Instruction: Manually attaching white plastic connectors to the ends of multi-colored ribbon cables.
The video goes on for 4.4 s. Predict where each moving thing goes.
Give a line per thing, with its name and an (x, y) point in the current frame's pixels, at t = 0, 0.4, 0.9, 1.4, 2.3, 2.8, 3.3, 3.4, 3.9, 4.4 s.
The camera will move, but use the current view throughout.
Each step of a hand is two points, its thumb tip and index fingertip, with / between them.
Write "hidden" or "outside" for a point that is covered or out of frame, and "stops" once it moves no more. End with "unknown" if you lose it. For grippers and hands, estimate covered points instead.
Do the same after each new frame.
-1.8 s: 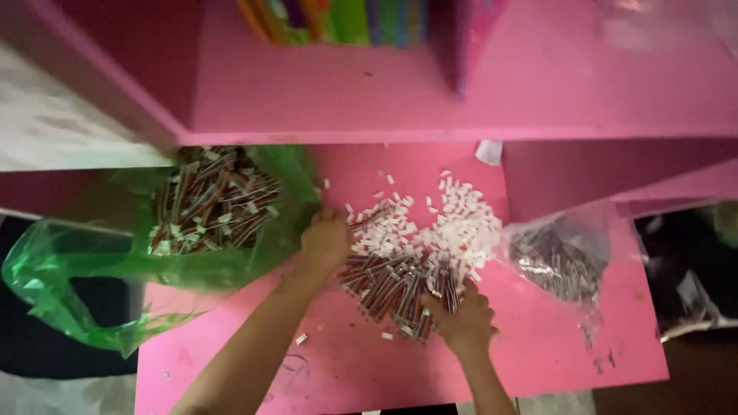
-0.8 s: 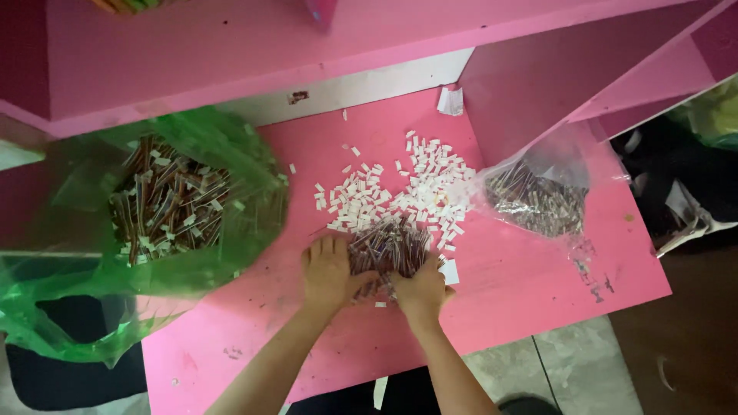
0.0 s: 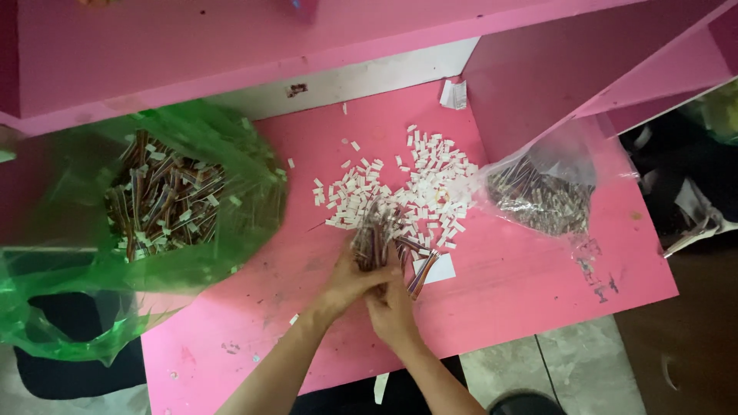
bunch of multi-colored ribbon cables: (378, 246) (355, 245) (289, 273) (271, 267) stops
white paper slip: (437, 269) (437, 269) (437, 269) (437, 269) (437, 269) (429, 286) (516, 303) stops
left hand: (394, 270)/(380, 240) (370, 250)/(361, 230) (305, 286)/(290, 270) (308, 311)/(294, 284) (339, 296)/(335, 283) (361, 266)/(358, 253) (391, 243)/(371, 224) (388, 241)/(370, 224) (386, 247)/(369, 238) (395, 248)/(380, 240)
right hand: (373, 282)/(384, 243) (382, 277)/(387, 234) (411, 253)/(416, 245) (436, 237)/(440, 234) (443, 281)/(448, 269) (449, 286)/(451, 270) (432, 247)/(443, 240) (427, 244)/(435, 232) (445, 267)/(441, 270) (428, 272)/(439, 268)

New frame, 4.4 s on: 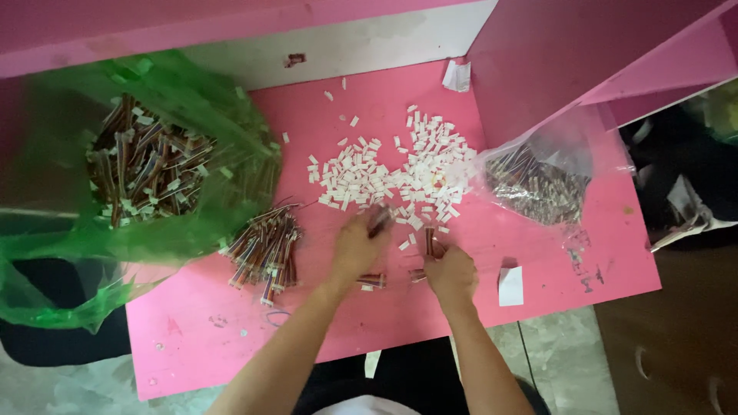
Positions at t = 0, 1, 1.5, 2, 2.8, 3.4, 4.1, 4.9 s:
bunch of multi-colored ribbon cables: (264, 248) (264, 248) (264, 248) (268, 249) (303, 256) (304, 251) (336, 248) (353, 234)
left hand: (392, 230)/(376, 221) (365, 264)/(365, 267) (356, 268)/(361, 266) (319, 277)/(312, 268) (304, 273)/(274, 246) (346, 277)/(342, 279) (321, 253)/(315, 239) (343, 182)/(345, 168)
right hand: (424, 255)/(435, 252) (387, 278)/(389, 281) (380, 278)/(378, 275) (376, 270)/(386, 258) (378, 259)/(387, 258) (360, 255)/(343, 256) (414, 256)/(412, 238) (411, 193)/(410, 174)

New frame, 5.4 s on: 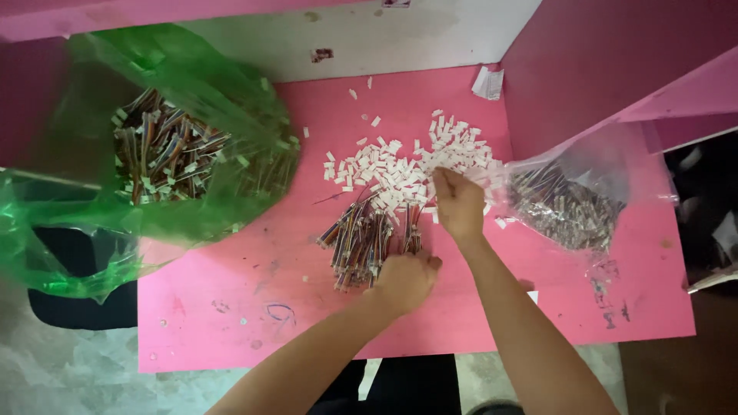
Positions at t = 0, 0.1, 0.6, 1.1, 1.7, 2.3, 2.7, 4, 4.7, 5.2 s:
handful of white plastic connectors: hidden (445, 203) (443, 253) (438, 268) (429, 290) (430, 281) (426, 289) (434, 300) stops
multi-colored ribbon cable: (413, 233) (415, 235) (394, 225) (389, 259) (380, 304) (350, 291) (346, 291) (326, 296) stops
white plastic connector: hidden hidden hidden hidden hidden (384, 257) (384, 261) (384, 280) (380, 284) (379, 287)
left hand: (434, 282)/(433, 269) (433, 277)/(429, 267) (371, 236)/(375, 233) (391, 253)/(398, 253) (396, 283)/(410, 287) (375, 264)/(390, 266) (373, 274)/(387, 279) (365, 288)/(371, 296) (361, 287)/(363, 301) (357, 291)/(360, 303)
right hand: (436, 175)/(436, 172) (442, 172)/(432, 175) (431, 215)/(422, 217) (398, 273)/(393, 278) (409, 250)/(391, 258) (428, 257)/(401, 248) (408, 259)/(399, 250) (405, 278)/(386, 266) (398, 280)/(386, 270) (397, 286)/(384, 272)

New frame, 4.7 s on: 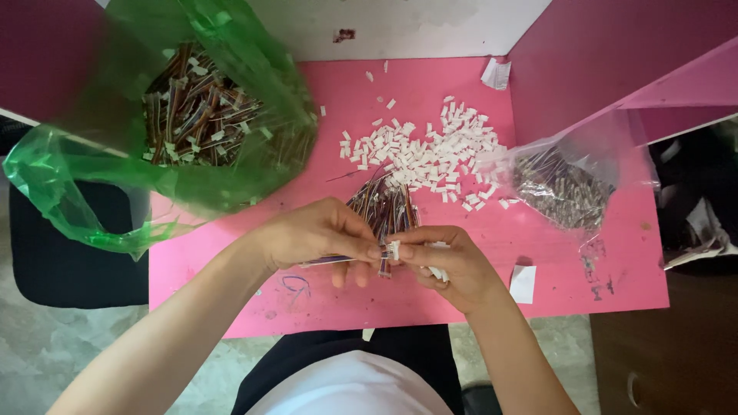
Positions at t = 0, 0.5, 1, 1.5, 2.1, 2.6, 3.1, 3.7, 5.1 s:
handful of white plastic connectors: (438, 270) (438, 271) (438, 268) (425, 263) (417, 266) (441, 261) (447, 261) (445, 274) (435, 267)
multi-colored ribbon cable: hidden hidden hidden hidden (350, 220) (308, 221) stops
multi-colored ribbon cable: hidden hidden hidden hidden hidden (415, 251) (425, 250) (411, 211) (372, 270)
white plastic connector: (393, 250) (394, 251) (395, 245) (390, 234) (380, 240) (327, 214) stops
left hand: (375, 252)/(375, 267) (371, 255)/(372, 269) (381, 256)/(377, 270) (377, 251)/(374, 261) (370, 254)/(364, 258) (321, 229)/(325, 225) (372, 248)/(375, 236) (408, 217)/(415, 220) (399, 256)/(409, 264)
right hand: (406, 251)/(394, 243) (405, 256)/(392, 244) (406, 250)/(394, 241) (397, 246)/(392, 237) (386, 251)/(383, 245) (439, 233)/(427, 243) (433, 258)/(440, 253) (424, 239)/(412, 244) (427, 243)/(400, 227)

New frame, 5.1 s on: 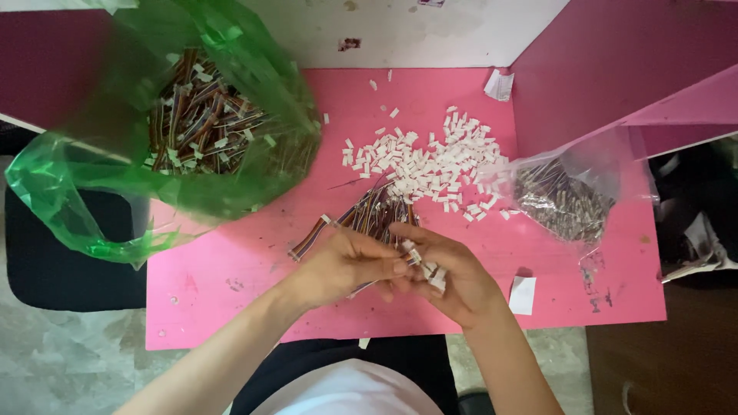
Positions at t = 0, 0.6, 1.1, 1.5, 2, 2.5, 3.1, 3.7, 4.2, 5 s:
handful of white plastic connectors: (434, 276) (439, 286) (446, 287) (448, 285) (450, 284) (445, 264) (431, 259) (435, 260) (424, 262) (420, 281)
multi-colored ribbon cable: (371, 278) (353, 279) (349, 276) (350, 276) (350, 276) (372, 263) (372, 254) (379, 262) (373, 254) (310, 233)
white plastic connector: (412, 255) (407, 264) (407, 264) (405, 265) (408, 266) (406, 258) (399, 256) (401, 258) (395, 259) (326, 216)
left hand: (399, 265)/(408, 272) (388, 272)/(390, 283) (389, 273)/(388, 283) (387, 272)/(388, 281) (388, 272)/(388, 283) (393, 267)/(384, 277) (382, 262)/(380, 275) (386, 256)/(385, 269) (376, 262)/(372, 267) (404, 272)/(406, 258)
right hand: (427, 252)/(399, 234) (423, 263)/(412, 252) (420, 267)/(409, 257) (418, 266)/(408, 256) (422, 267)/(411, 256) (414, 261)/(407, 249) (403, 263)/(401, 251) (407, 264)/(402, 254) (394, 265)/(392, 255) (420, 246)/(409, 256)

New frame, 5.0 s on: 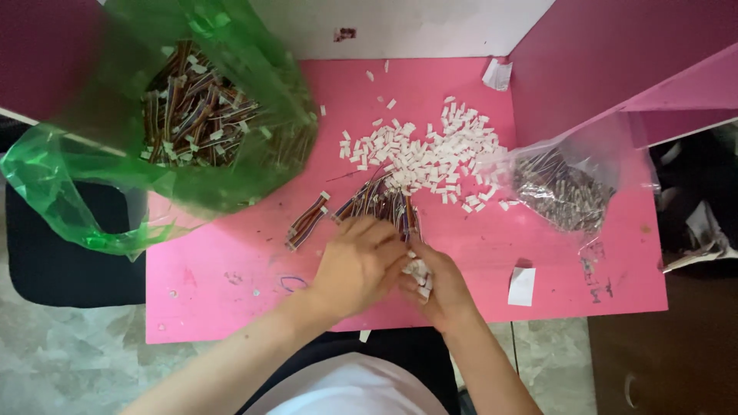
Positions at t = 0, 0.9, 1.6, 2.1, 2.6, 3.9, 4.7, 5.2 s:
handful of white plastic connectors: (420, 276) (421, 284) (452, 271) (441, 272) (452, 281) (443, 293) (442, 261) (428, 264)
multi-colored ribbon cable: hidden hidden (429, 227) (411, 222) (395, 285) (376, 277) (385, 256) (376, 252)
white plastic connector: hidden hidden hidden hidden hidden (413, 265) (405, 255) (398, 253)
left hand: (403, 266)/(404, 252) (335, 263)/(339, 254) (384, 253)/(393, 252) (415, 229)/(422, 236) (417, 254)/(432, 264) (396, 273)/(404, 279) (399, 268)/(388, 277) (386, 265)/(375, 273)
right hand: (420, 240)/(408, 250) (415, 259)/(402, 268) (444, 244)/(438, 249) (417, 261)/(409, 266) (435, 235)/(421, 242) (425, 270)/(408, 254) (411, 265)/(404, 254) (402, 260)/(400, 254)

